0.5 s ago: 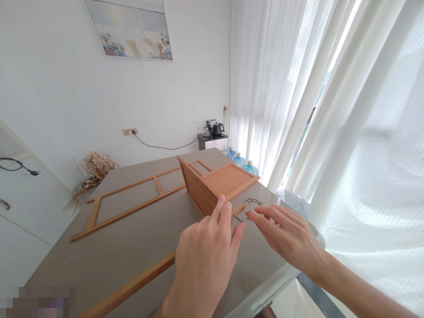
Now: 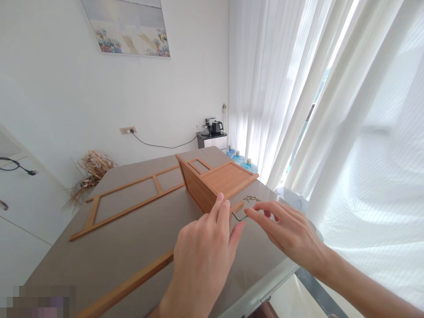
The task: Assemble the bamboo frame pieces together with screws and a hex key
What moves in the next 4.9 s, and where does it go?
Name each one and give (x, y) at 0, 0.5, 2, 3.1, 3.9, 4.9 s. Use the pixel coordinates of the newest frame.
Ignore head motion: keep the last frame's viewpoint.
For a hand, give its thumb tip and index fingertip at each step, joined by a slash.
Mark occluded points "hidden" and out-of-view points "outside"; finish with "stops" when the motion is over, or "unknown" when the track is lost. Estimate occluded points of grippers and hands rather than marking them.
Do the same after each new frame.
metal hex key: (239, 219) (238, 218) (238, 217) (237, 218) (234, 226) (237, 216)
right hand: (273, 216)/(250, 213) (264, 215)/(248, 214) (251, 226)/(241, 221) (250, 226)/(243, 229) (233, 238)/(227, 249) (253, 224)/(241, 221)

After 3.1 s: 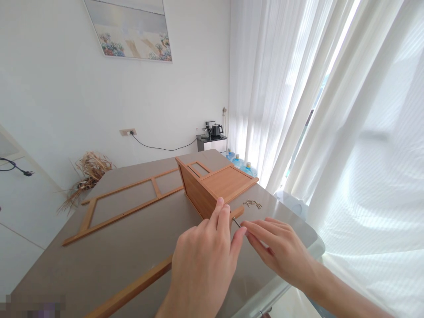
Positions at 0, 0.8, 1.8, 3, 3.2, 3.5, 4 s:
metal hex key: (237, 223) (235, 232) (238, 222) (238, 224) (237, 223) (238, 224) (241, 223)
right hand: (251, 233)/(244, 236) (233, 245)/(227, 257) (254, 230)/(242, 227) (242, 240)/(241, 252) (240, 241)/(239, 255) (239, 241)/(240, 258) (247, 237)/(243, 241)

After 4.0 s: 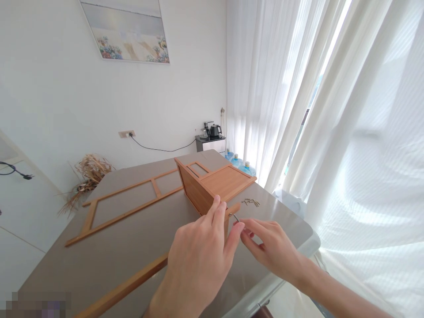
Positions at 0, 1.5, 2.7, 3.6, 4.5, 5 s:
metal hex key: (237, 219) (236, 220) (230, 226) (235, 219) stops
left hand: (233, 223)/(224, 202) (233, 226)/(222, 204) (233, 225)/(224, 204) (232, 225)/(223, 204) (215, 221)/(222, 203) (217, 222)/(222, 205)
right hand: (242, 232)/(238, 235) (253, 221)/(242, 221) (228, 239)/(226, 252) (248, 223)/(236, 219) (262, 218)/(242, 213) (226, 233)/(226, 248)

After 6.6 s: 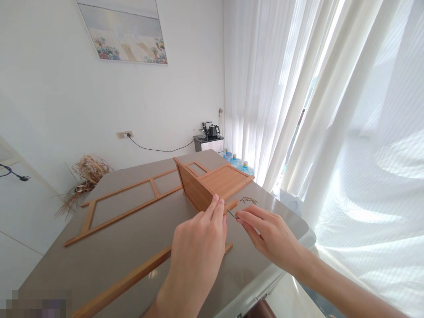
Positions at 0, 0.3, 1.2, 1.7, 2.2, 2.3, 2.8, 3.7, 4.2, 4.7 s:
right hand: (245, 220)/(237, 223) (250, 215)/(242, 218) (247, 218)/(240, 220) (249, 215)/(240, 216) (245, 218)/(238, 223) (236, 224)/(235, 233) (223, 233)/(220, 240) (243, 222)/(234, 219) (242, 223)/(236, 227) (221, 231)/(222, 244)

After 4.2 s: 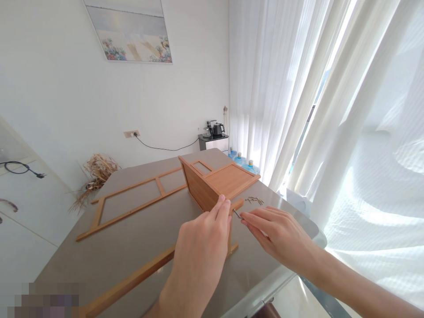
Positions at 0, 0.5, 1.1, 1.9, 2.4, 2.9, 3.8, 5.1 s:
metal hex key: (238, 215) (236, 216) (237, 221) (237, 215) (238, 216) (234, 224) (237, 215) (239, 213)
right hand: (248, 224)/(242, 228) (227, 233)/(228, 245) (239, 231)/(233, 237) (247, 224)/(238, 224) (248, 223)/(244, 230) (228, 240)/(228, 255) (251, 221)/(241, 218) (267, 207)/(249, 210)

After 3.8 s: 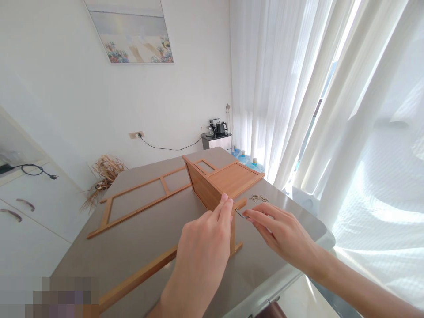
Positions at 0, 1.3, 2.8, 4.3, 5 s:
right hand: (255, 220)/(244, 217) (271, 206)/(252, 209) (243, 227)/(243, 240) (254, 221)/(246, 221) (265, 210)/(255, 217)

